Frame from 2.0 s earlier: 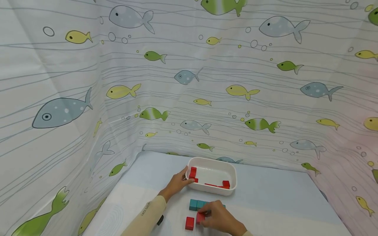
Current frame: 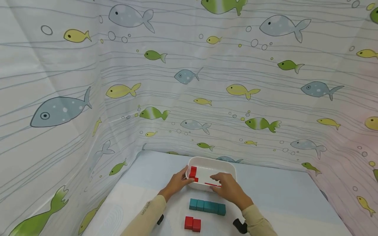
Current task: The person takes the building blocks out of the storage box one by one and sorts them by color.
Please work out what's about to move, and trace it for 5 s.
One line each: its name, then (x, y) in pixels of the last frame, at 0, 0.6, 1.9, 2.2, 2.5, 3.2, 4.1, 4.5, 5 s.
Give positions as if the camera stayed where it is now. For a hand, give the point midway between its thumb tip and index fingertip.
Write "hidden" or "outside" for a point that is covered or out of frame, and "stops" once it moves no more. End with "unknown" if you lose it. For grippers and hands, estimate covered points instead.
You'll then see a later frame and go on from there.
red cube block: hidden (224, 182) (219, 177) (215, 188) (211, 208) (206, 226) (204, 226) stops
right hand: (206, 185) (219, 183) (213, 179) (209, 190) (203, 209) (197, 229) (193, 230) (192, 230) (188, 227)

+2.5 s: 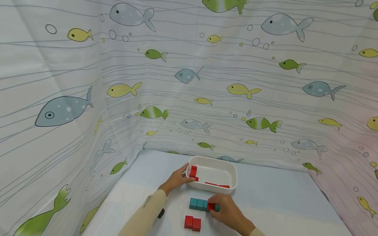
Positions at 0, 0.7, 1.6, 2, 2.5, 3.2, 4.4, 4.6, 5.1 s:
red cube block: (211, 207) (206, 225) (204, 225) (204, 225) (202, 224) (205, 229) stops
long red block: (223, 186) (223, 186) (223, 186) (223, 186) (223, 186) (223, 186) (221, 185) (221, 184) (221, 179)
right hand: (203, 209) (198, 228) (193, 229) (193, 230) (188, 226) (188, 212) (220, 187) (219, 187) (217, 182)

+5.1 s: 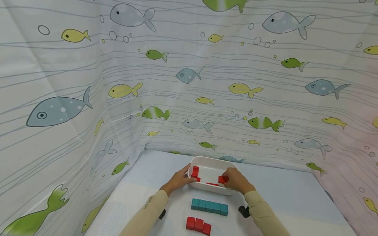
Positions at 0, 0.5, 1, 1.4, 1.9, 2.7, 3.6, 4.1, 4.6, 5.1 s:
long red block: (223, 179) (224, 191) (221, 221) (218, 231) stops
long red block: (213, 184) (213, 184) (213, 184) (213, 184) (213, 184) (213, 184) (213, 184) (213, 183) (216, 178) (226, 187)
right hand: (219, 182) (219, 195) (216, 226) outside outside (216, 188) (212, 185) (210, 185) (214, 179) (223, 189)

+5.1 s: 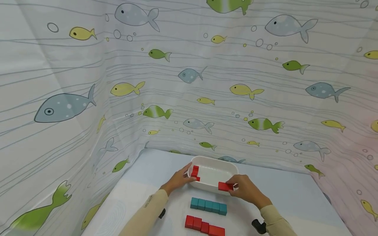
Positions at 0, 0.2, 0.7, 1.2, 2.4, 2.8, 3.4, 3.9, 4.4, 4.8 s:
long red block: (226, 187) (228, 196) (233, 219) (233, 228) (233, 231) stops
red cube block: (198, 179) (198, 179) (198, 179) (198, 179) (198, 179) (198, 179) (198, 179) (199, 178) (207, 177) (220, 180)
right hand: (223, 189) (226, 198) (230, 224) (231, 233) (219, 201) (202, 179) (197, 179) (195, 179) (204, 177) (218, 181)

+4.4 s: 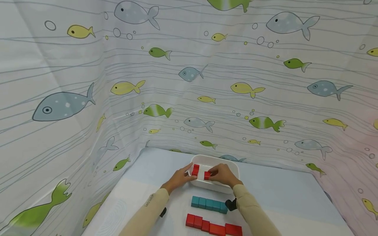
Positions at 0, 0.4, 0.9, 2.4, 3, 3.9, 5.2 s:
red cube block: (207, 176) (221, 179) (236, 201) (245, 229) (245, 231) hidden hidden
right hand: (205, 176) (219, 180) (235, 203) (234, 235) outside (213, 186) (192, 172)

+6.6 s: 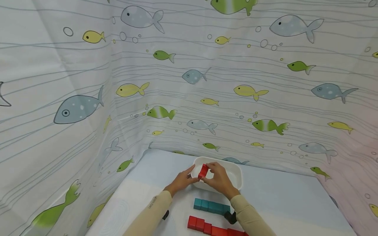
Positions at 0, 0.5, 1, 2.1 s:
pair of red blocks: (203, 172) (199, 199) (193, 228) outside
right hand: (200, 173) (195, 199) (189, 229) outside

